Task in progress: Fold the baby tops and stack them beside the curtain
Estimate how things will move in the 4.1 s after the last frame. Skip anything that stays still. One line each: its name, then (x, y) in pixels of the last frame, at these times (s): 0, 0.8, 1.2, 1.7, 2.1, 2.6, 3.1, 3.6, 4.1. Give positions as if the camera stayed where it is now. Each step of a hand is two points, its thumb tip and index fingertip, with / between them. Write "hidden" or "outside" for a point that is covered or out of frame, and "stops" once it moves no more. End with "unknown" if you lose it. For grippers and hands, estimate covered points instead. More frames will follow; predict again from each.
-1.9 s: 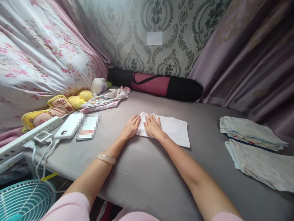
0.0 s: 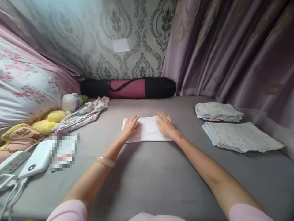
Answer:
plain white baby top: (148, 129) (148, 129) (147, 130) (147, 130) (146, 121) (147, 126) (147, 129) stops
left hand: (138, 124)/(139, 119) (131, 124)/(131, 120) (127, 121)/(129, 120) (127, 122)/(128, 121) (127, 111)/(127, 109) (126, 129)/(127, 130) (124, 135)/(126, 136) (140, 126)/(143, 125) (144, 126)/(142, 121)
right hand: (158, 122)/(157, 116) (161, 123)/(162, 118) (164, 119)/(162, 118) (165, 120)/(163, 119) (168, 111)/(166, 111) (173, 127)/(169, 127) (173, 135)/(168, 136) (158, 127)/(153, 122) (147, 127)/(147, 121)

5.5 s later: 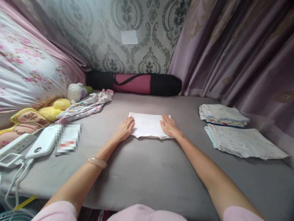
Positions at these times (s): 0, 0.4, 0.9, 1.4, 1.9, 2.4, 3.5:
left hand: (134, 123)/(134, 118) (135, 124)/(135, 119) (133, 123)/(134, 118) (125, 119)/(127, 115) (125, 118)/(127, 114) (144, 122)/(144, 117) (134, 122)/(133, 117)
right hand: (161, 121)/(162, 116) (153, 122)/(153, 116) (143, 122)/(143, 115) (131, 121)/(133, 115) (128, 122)/(131, 115) (147, 122)/(148, 116) (167, 124)/(167, 118)

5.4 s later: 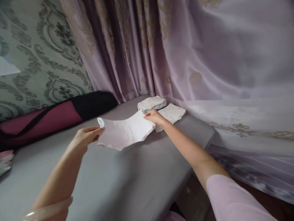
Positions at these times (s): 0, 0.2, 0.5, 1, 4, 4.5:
plain white baby top: (126, 132) (147, 121) (165, 113) (165, 116) hidden hidden
left hand: (106, 128)/(104, 129) (130, 120)/(127, 121) (154, 115)/(150, 117) (155, 122)/(152, 122) unknown

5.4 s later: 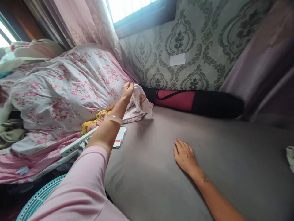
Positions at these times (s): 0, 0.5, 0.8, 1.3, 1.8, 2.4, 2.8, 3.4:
lion-print long-sleeved baby top: (137, 104) (165, 113) (184, 125) (203, 143) (205, 153) (208, 156) (207, 157) (205, 146)
left hand: (133, 83)/(134, 86) (161, 85)/(160, 87) (192, 102)/(190, 103) (185, 119)/(181, 125) (193, 131)/(186, 135) (189, 145)/(183, 142) (190, 147)/(186, 142) unknown
right hand: (175, 148)/(175, 143) (183, 137)/(180, 132) (192, 133)/(191, 127) (226, 134)/(222, 128) (222, 140)/(215, 133) (227, 141)/(228, 138) (232, 145)/(229, 143) (234, 133)/(230, 132)

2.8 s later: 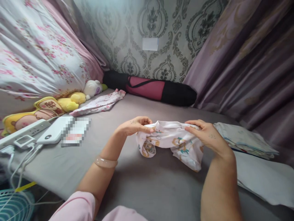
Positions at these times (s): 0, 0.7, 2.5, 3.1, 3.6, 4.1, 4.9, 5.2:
lion-print long-sleeved baby top: (168, 138) (170, 134) (144, 171) (149, 150) (150, 140) stops
right hand: (185, 126)/(184, 124) (188, 116)/(186, 116) (172, 128)/(173, 133) (165, 125)/(166, 127) (164, 119)/(165, 121) (171, 113)/(168, 120) unknown

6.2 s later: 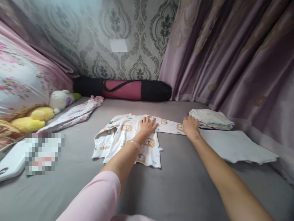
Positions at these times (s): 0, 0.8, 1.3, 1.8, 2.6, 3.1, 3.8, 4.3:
left hand: (158, 124)/(155, 119) (155, 123)/(154, 118) (134, 121)/(134, 114) (103, 141)/(95, 145) (76, 137)/(87, 130) (80, 133)/(81, 130) (78, 123)/(80, 120) (91, 130)/(95, 131)
right hand: (182, 124)/(181, 122) (171, 125)/(174, 121) (174, 125)/(177, 121) (133, 117)/(130, 116) (120, 119)/(118, 116) (121, 121)/(118, 117) (114, 122)/(116, 117) (114, 122)/(116, 118)

